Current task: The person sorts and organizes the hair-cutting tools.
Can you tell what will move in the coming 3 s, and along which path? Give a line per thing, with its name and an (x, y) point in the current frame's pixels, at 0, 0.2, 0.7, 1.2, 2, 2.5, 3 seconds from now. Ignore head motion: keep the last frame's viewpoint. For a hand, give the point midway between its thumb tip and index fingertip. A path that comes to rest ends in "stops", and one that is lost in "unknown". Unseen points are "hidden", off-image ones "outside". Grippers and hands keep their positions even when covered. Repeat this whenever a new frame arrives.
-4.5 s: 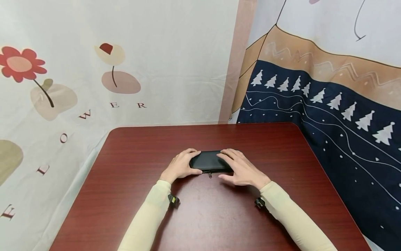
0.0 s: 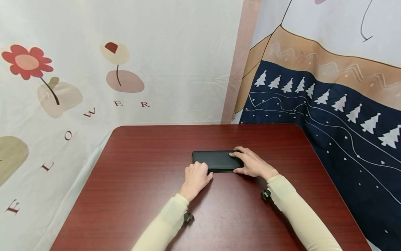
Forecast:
left hand: (203, 176) (202, 176) (203, 175) (191, 175) (183, 166) (182, 159) (183, 158)

